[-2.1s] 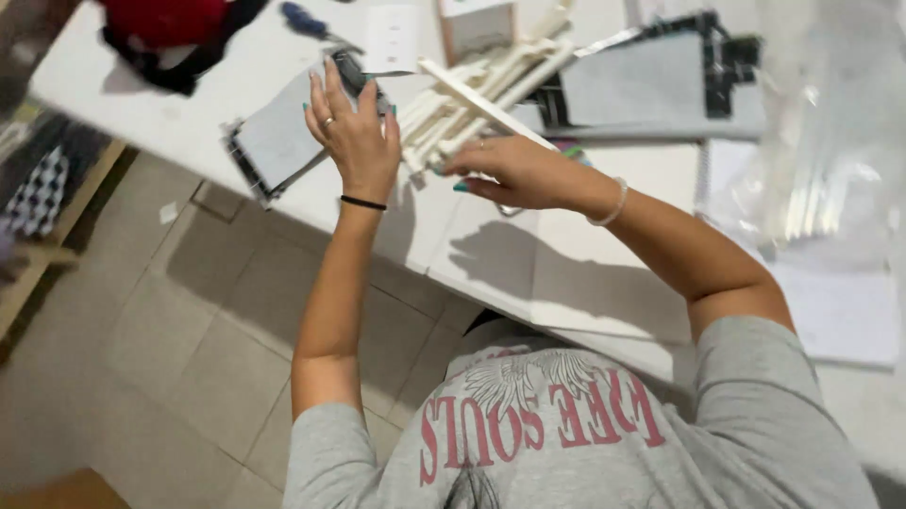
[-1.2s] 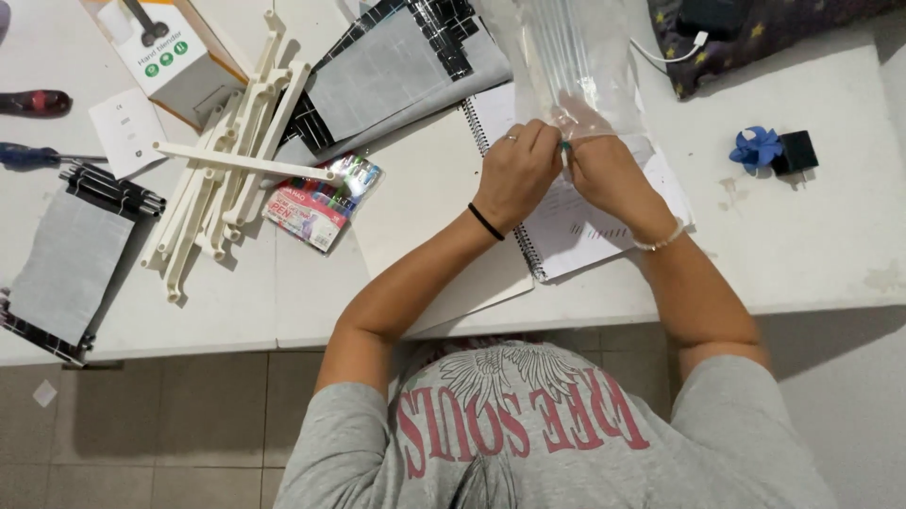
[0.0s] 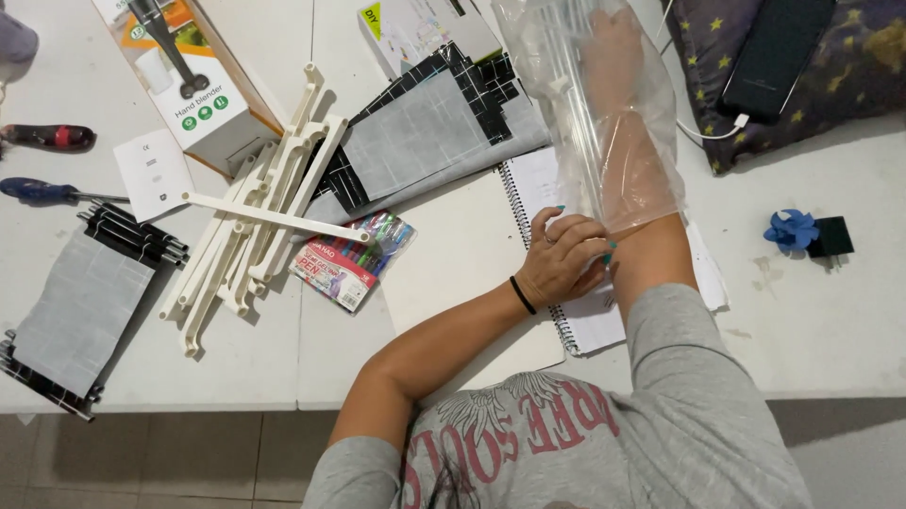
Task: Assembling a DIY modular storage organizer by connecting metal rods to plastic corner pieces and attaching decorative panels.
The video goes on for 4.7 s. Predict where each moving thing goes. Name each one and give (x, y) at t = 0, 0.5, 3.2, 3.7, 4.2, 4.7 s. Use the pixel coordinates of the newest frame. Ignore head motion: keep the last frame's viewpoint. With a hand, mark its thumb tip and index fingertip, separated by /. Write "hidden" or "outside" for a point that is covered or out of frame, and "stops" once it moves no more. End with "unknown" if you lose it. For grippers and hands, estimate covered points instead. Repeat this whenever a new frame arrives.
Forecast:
clear plastic bag of parts: (592, 106) (608, 117) (612, 167) (650, 223) (653, 215) (623, 272)
bunch of metal rods: hidden hidden (606, 196) (629, 244) (658, 256) (567, 247)
left hand: (604, 251)/(607, 246) (605, 261)/(612, 253) (606, 254)/(606, 206) (581, 248)/(595, 205) (600, 204)/(609, 167) (523, 227)/(531, 224)
right hand: (582, 41)/(591, 27) (607, 45)/(604, 58) (601, 176)/(604, 185) (635, 258)/(634, 276) (677, 296)/(680, 283) (574, 251)/(566, 250)

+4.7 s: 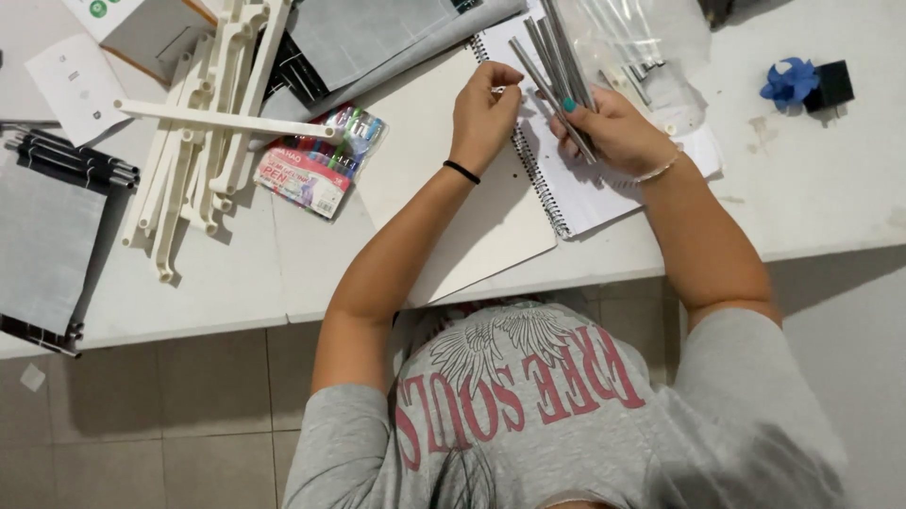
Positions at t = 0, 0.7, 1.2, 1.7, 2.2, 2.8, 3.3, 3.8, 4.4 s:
black and grey fabric panel: (371, 28) (390, 32) (426, 13) (439, 51) (464, 61) (460, 49) (468, 60) stops
left hand: (508, 88)/(517, 84) (419, 55)/(427, 62) (492, 51)/(489, 64) (431, 12)/(426, 2) outside/(406, 9) (366, 4)/outside (380, 14)/(392, 3) (390, 9)/(398, 6) (401, 9)/(406, 14)
right hand: (566, 104)/(557, 108) (585, 105)/(573, 82) outside (487, 9)/(488, 5) outside outside outside outside outside

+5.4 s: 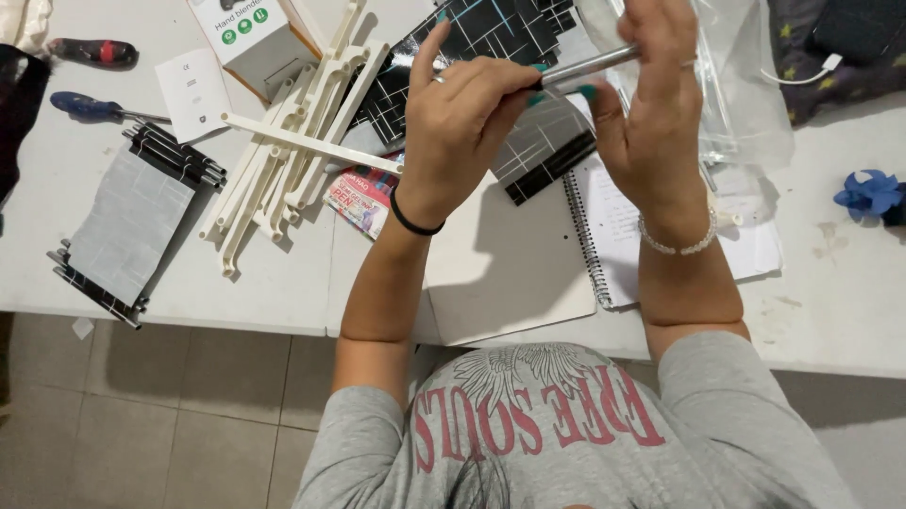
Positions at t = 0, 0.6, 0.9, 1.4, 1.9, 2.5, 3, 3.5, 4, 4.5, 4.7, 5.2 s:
black and grey fabric panel: (538, 141) (526, 155) (523, 198) (513, 234) (499, 218) (501, 208) (502, 209) (499, 209) (496, 210) (498, 215) (500, 213) (493, 226)
silver metal rod: (555, 75) (529, 90) (522, 130) (497, 158) hidden hidden hidden hidden hidden hidden hidden (497, 179)
silver metal rod: hidden hidden hidden hidden hidden (608, 226) (586, 233) (582, 237) (561, 251) (541, 258) (509, 271) (491, 305)
left hand: (532, 85)/(534, 81) (499, 101)/(470, 53) (459, 163)/(464, 149) (474, 159)/(479, 156) (526, 301)/(533, 301) (500, 257)/(504, 257) (504, 257)/(507, 256) (511, 256)/(512, 253) (524, 258)/(516, 256) (552, 263)/(539, 260) (553, 261)/(546, 263) (519, 298)/(527, 303)
right hand: (592, 87)/(612, 17) (603, 57)/(580, 31) (639, 95)/(611, 82) (626, 182)/(638, 173) (666, 179)/(647, 152) (607, 210)/(602, 212) (596, 217)/(586, 222) (594, 211)/(586, 225) (574, 255)/(583, 238) (579, 247)/(590, 241) (562, 257)/(566, 250) (560, 253)/(563, 241)

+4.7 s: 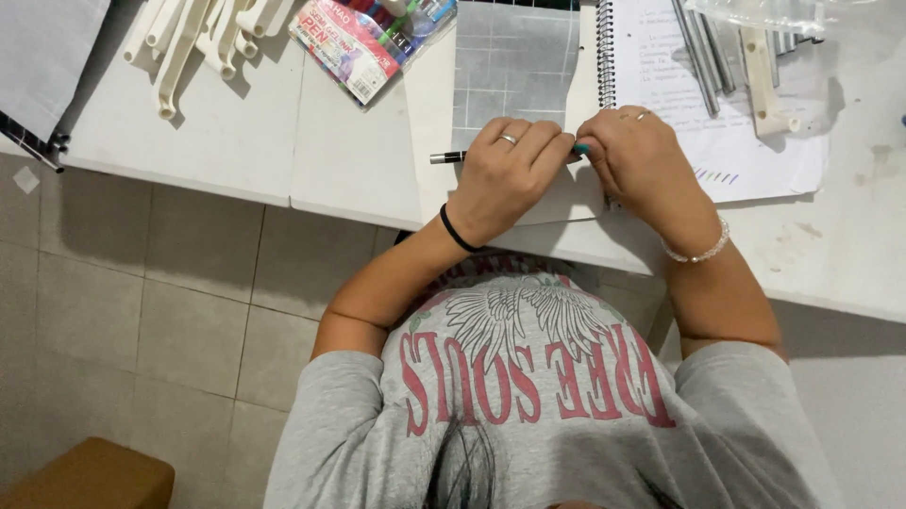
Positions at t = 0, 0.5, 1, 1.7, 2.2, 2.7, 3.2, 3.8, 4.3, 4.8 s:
black and grey fabric panel: (515, 71) (504, 88) (440, 112) (31, 9) stops
black and grey fabric panel: outside outside outside outside outside outside outside (533, 100) (548, 130) (551, 139)
silver metal rod: hidden outside (506, 48) outside outside hidden hidden hidden hidden hidden
silver metal rod: (512, 151) (486, 189) (362, 163) outside outside stops
left hand: (572, 139)/(562, 141) (522, 182)/(530, 189) (364, 209)/(392, 199) (47, 147)/(32, 123) (26, 110)/(1, 97) outside (418, 34)/(421, 5) (466, 100)/(465, 130) (458, 91)/(427, 67) (474, 73)/(443, 50)
right hand: (580, 140)/(583, 137) (578, 136)/(583, 123) (539, 78)/(560, 61) outside outside outside outside (678, 59)/(652, 44) (708, 38)/(714, 20) (609, 10)/(593, 5)

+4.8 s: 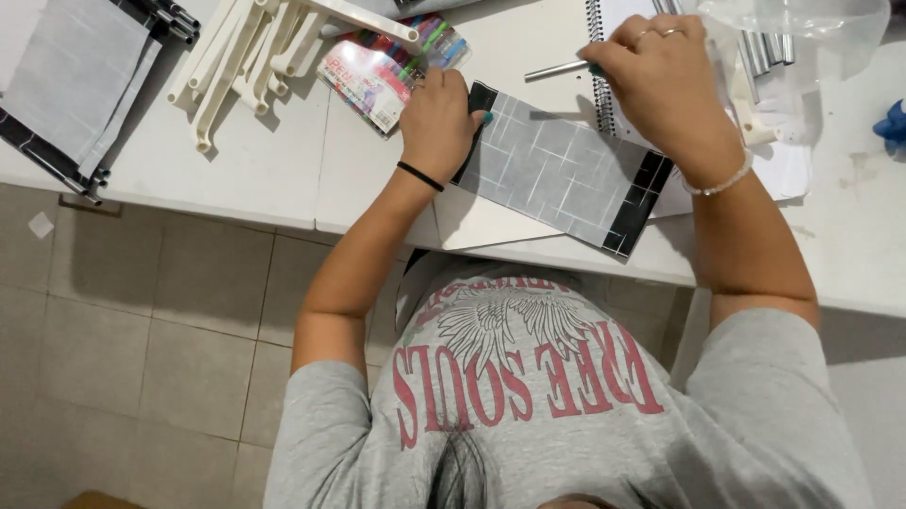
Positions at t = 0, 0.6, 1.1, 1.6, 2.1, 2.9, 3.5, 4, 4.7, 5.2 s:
black and grey fabric panel: (559, 170) (535, 163) (538, 164) (539, 165) (535, 171) (535, 172) (534, 172) (547, 150) (569, 137) (538, 163)
silver metal rod: (602, 62) (619, 30) (605, 46) (602, 52) (594, 53) (559, 44) (493, 76) (524, 59) (488, 77) (453, 115)
left hand: (481, 115)/(454, 96) (506, 63)/(513, 55) (512, 72)/(518, 65) (517, 76)/(520, 70) (523, 83)/(513, 77) (529, 75)/(513, 74) (532, 73)/(521, 62) (486, 74)/(494, 63) (463, 109)/(471, 95) (430, 163)/(444, 142)
right hand: (604, 56)/(590, 53) (617, 39)/(601, 28) (610, 50)/(593, 38) (602, 59)/(586, 48) (615, 49)/(580, 50) (595, 15)/outside (549, 45)/(541, 25) outside/(605, 15) (654, 29)/outside (683, 34)/(688, 31)

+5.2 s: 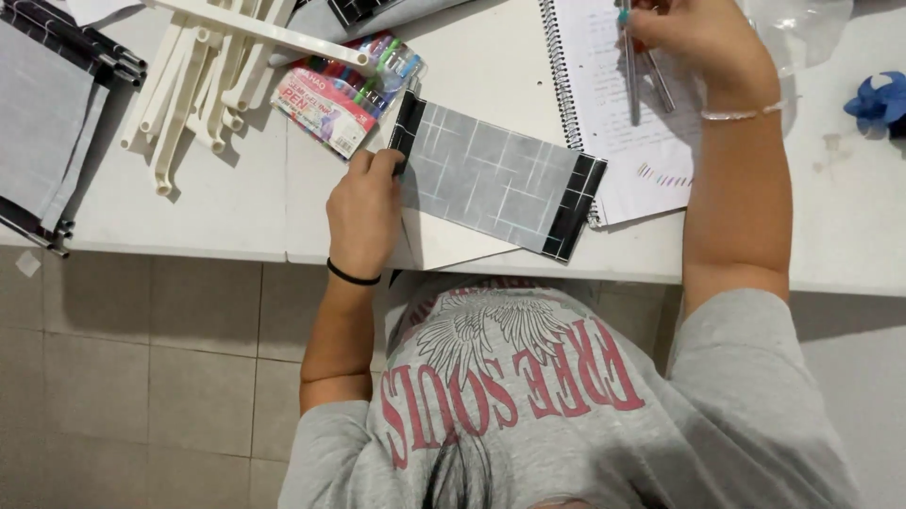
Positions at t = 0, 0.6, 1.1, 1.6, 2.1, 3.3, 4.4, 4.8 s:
black and grey fabric panel: (493, 177) (460, 174) (433, 151) (453, 142) (453, 139) (452, 139) (451, 138) (440, 135)
silver metal rod: (630, 49) (626, 59) (611, 56) (600, 61) (595, 74) (574, 86) (512, 125) (485, 154)
left hand: (386, 183)/(398, 161) (570, 249)/(545, 209) (500, 193)/(509, 184) (472, 183)/(482, 159) (476, 177)/(482, 155) (475, 176)/(481, 171) (491, 165)/(485, 161) (495, 156)/(490, 149)
right hand: (629, 31)/(633, 28) (632, 12)/(630, 29) (637, 8)/(633, 13) (625, 27)/(599, 42) (611, 54)/(609, 31) (593, 51)/(616, 25) (522, 124)/(528, 92) (506, 131)/(492, 116)

